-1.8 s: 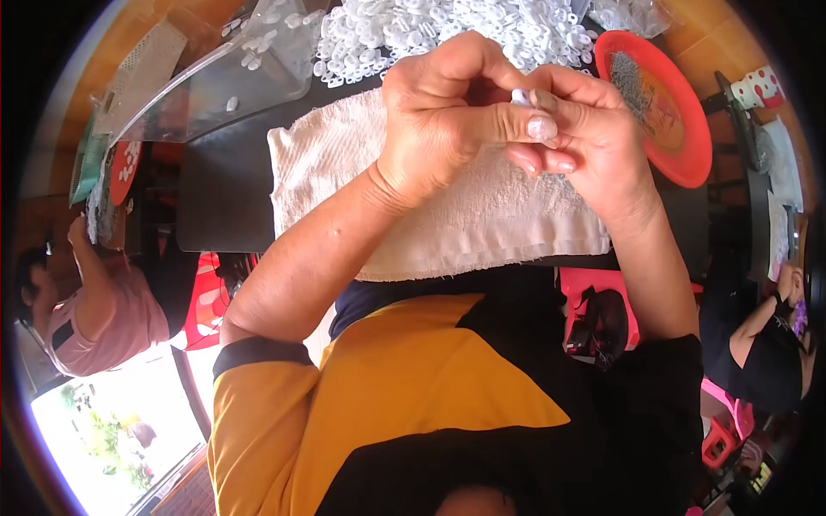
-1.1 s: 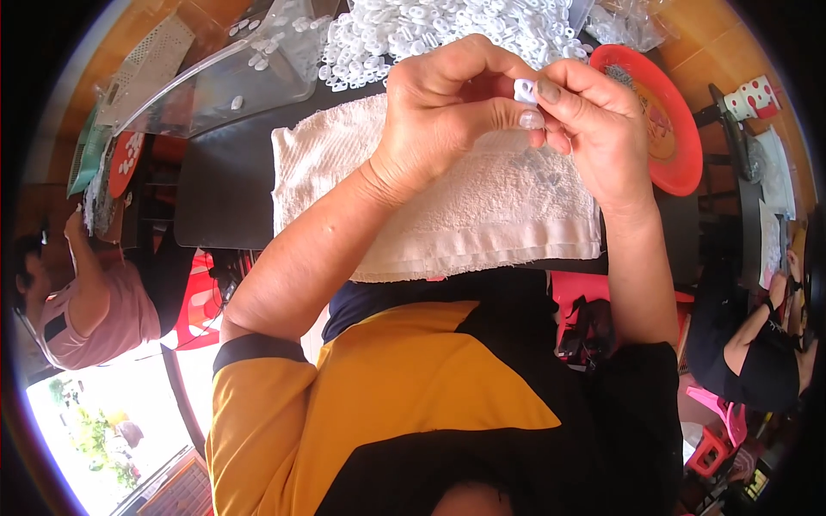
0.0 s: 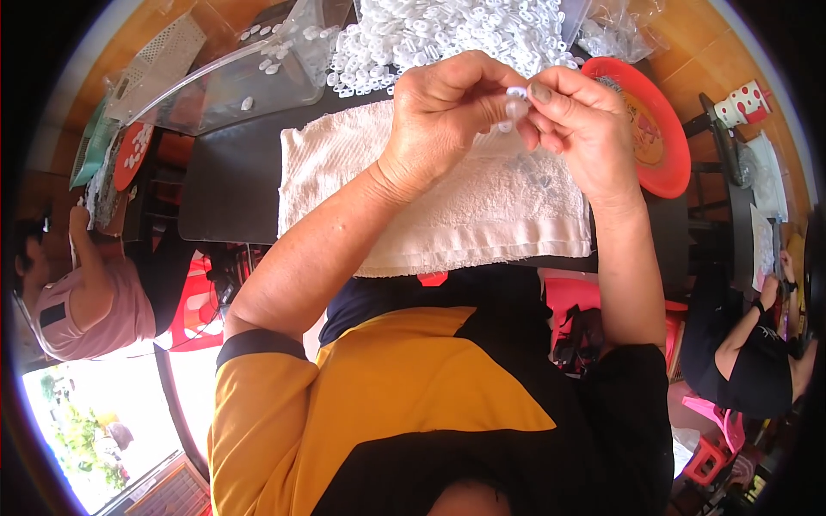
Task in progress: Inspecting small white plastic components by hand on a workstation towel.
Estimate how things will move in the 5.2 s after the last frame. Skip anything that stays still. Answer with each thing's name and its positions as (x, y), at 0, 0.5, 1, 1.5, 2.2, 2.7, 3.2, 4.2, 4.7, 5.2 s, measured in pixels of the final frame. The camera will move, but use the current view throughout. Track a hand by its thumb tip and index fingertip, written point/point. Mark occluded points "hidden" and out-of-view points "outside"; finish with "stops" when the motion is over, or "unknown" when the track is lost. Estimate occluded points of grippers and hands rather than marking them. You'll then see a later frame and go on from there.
white oval plastic buckle: (516, 97) (513, 95) (522, 102) (459, 29) hidden hidden hidden hidden hidden hidden
left hand: (525, 110)/(525, 83) (518, 111)/(512, 80) (525, 127)/(520, 97) (451, 48)/(440, 33) (448, 138)/(434, 125) (431, 98)/(424, 94) (442, 71)/(435, 70) (500, 93)/(501, 95) (505, 91)/(505, 94) (506, 91)/(506, 96)
right hand: (537, 84)/(524, 99) (540, 84)/(524, 94) (541, 90)/(526, 99) (526, 86)/(518, 94) (492, 125)/(485, 119) (515, 108)/(509, 104) (519, 111)/(507, 106) (531, 93)/(526, 79) (536, 95)/(532, 86) (538, 94)/(539, 90)

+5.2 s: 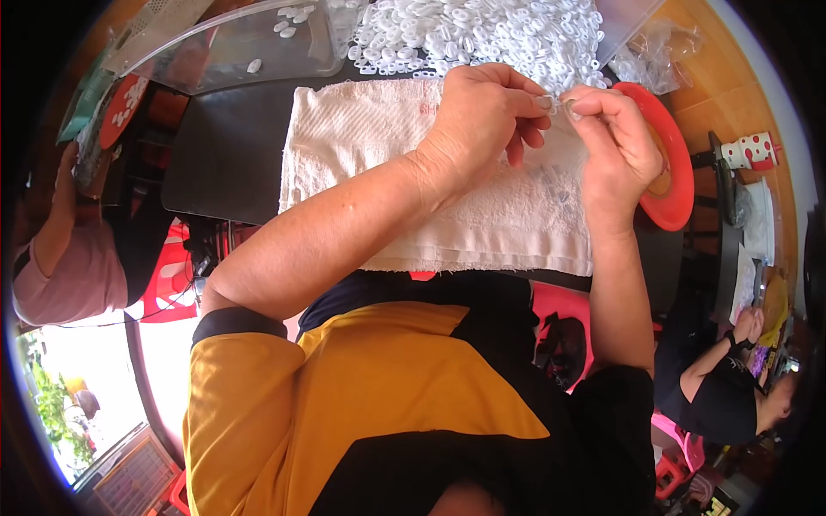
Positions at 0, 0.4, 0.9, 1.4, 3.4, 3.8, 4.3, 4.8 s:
white oval plastic piece: (459, 136) (459, 136) (459, 136) hidden (530, 126) (549, 75) (536, 75) (539, 76)
left hand: (546, 101)/(543, 106) (546, 107)/(545, 109) (535, 98)/(532, 100) (534, 103)/(534, 105) (517, 77)/(515, 84) (521, 75)/(518, 82) (526, 80)/(521, 83) (528, 83)/(525, 81)
right hand: (575, 110)/(579, 107) (568, 112)/(568, 105) (564, 100)/(568, 93) (552, 104)/(547, 106) (538, 119)/(545, 115) (560, 78)/(552, 69) (553, 78)/(541, 68) (556, 80)/(548, 73)

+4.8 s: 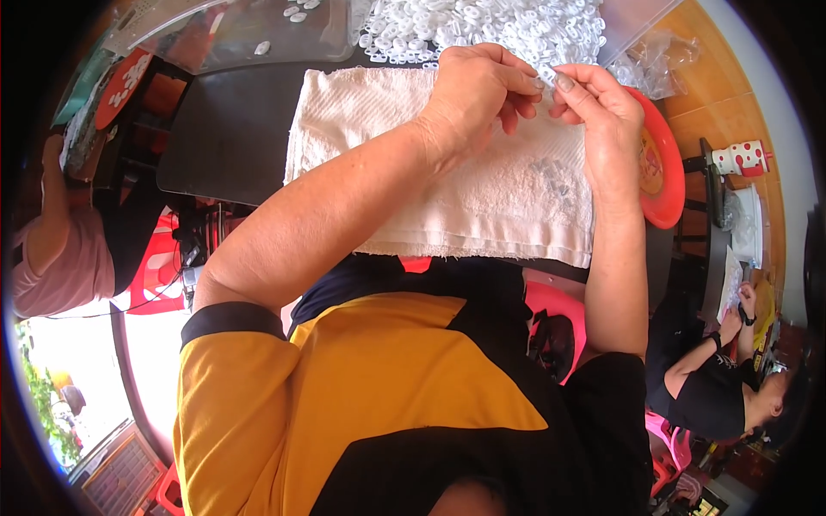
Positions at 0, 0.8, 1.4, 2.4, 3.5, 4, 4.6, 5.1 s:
white oval plastic piece: (547, 75) (544, 89) (532, 112) hidden hidden (557, 104) (560, 112) (559, 115)
left hand: (534, 81)/(531, 79) (531, 93)/(531, 90) (522, 106)/(517, 101) (520, 107)/(522, 109) (519, 113)/(520, 109) (530, 107)/(544, 92) (553, 126)/(558, 105) (557, 132)/(557, 106)
right hand: (561, 80)/(553, 74) (555, 89)/(547, 87) (545, 113)/(536, 105) (545, 116)/(538, 104) (545, 125)/(531, 116) (568, 111)/(558, 112) (575, 115)/(560, 119) (577, 117)/(569, 117)

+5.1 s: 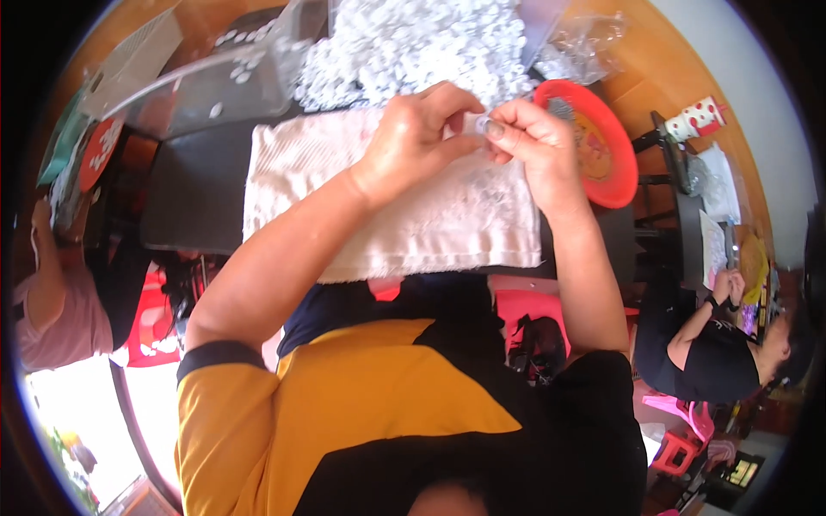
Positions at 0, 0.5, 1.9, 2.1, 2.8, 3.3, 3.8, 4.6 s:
small white plastic ring: hidden hidden hidden hidden (445, 74) (464, 91) (448, 102) (472, 118)
left hand: (480, 140)/(475, 116) (441, 124)/(427, 114) (405, 106)/(402, 101) (403, 108)/(401, 102) (399, 109)/(400, 103) (450, 92)/(448, 93) (440, 94)/(439, 97) (459, 121)/(459, 118)
right hand: (497, 122)/(492, 123) (594, 39)/(595, 36) (455, 84)/(451, 78) (467, 104)/(460, 100) (445, 74)/(442, 77) (472, 87)/(462, 89) (495, 126)/(493, 123) (485, 125)/(481, 123)

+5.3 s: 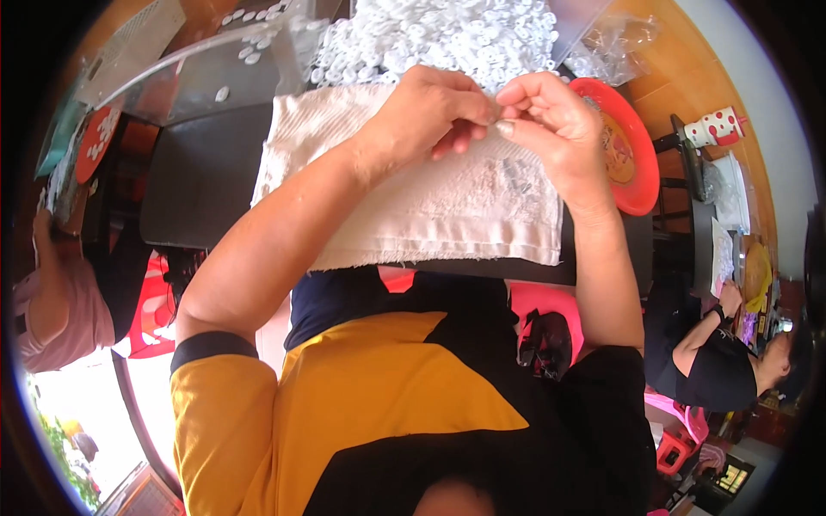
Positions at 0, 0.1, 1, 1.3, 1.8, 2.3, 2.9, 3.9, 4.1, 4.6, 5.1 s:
left hand: (489, 110)/(487, 120) (490, 117)/(490, 124) (496, 116)/(489, 118) (500, 120)/(495, 118) (504, 113)/(497, 115) (497, 110)/(491, 111) (502, 117)/(496, 115) (489, 93)/(486, 98) (469, 120)/(469, 113) (480, 114)/(480, 108) (495, 89)/(487, 85)
right hand: (506, 126)/(503, 100) (508, 127)/(505, 98) (514, 120)/(510, 94) (518, 122)/(516, 103) (520, 118)/(517, 90) (526, 120)/(524, 99) (515, 115)/(508, 114) (522, 109)/(523, 103) (505, 129)/(506, 125) (512, 109)/(508, 108) (507, 69)/(500, 66)

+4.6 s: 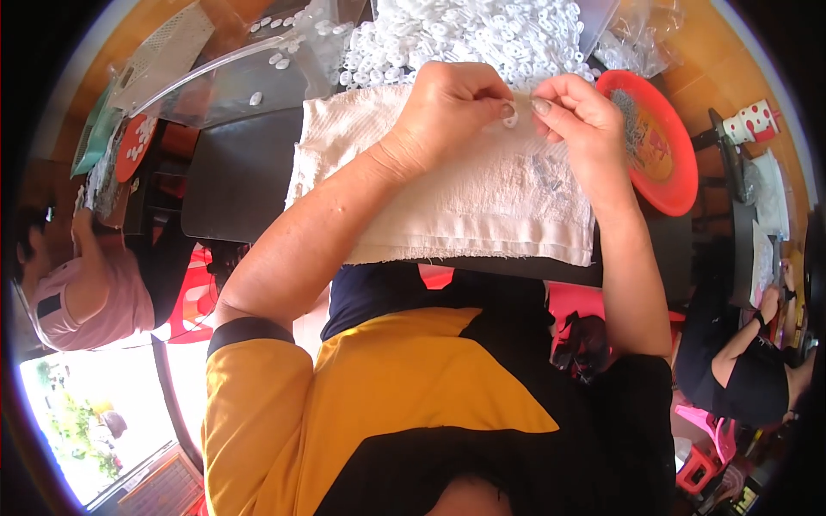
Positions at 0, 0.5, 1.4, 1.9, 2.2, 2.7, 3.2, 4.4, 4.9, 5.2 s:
white oval plastic piece: (488, 120) (488, 120) (488, 120) (488, 120) (488, 120) (488, 120) (488, 120) (499, 105) (508, 64) (497, 69)
left hand: (504, 111)/(504, 105) (513, 86)/(506, 82) (492, 76)/(492, 75) (490, 71)/(491, 75) (496, 77)/(494, 79) (491, 81)/(489, 80) (488, 77)/(487, 79) (473, 65)/(476, 68) (485, 73)/(485, 79) (490, 72)/(488, 76)
right hand: (536, 106)/(532, 105) (524, 64)/(518, 62) (516, 79)/(512, 78) (518, 75)/(519, 76) (516, 78)/(521, 77) (501, 80)/(498, 86) (511, 77)/(513, 72) (506, 99)/(499, 95) (525, 69)/(519, 58) (517, 74)/(510, 63)

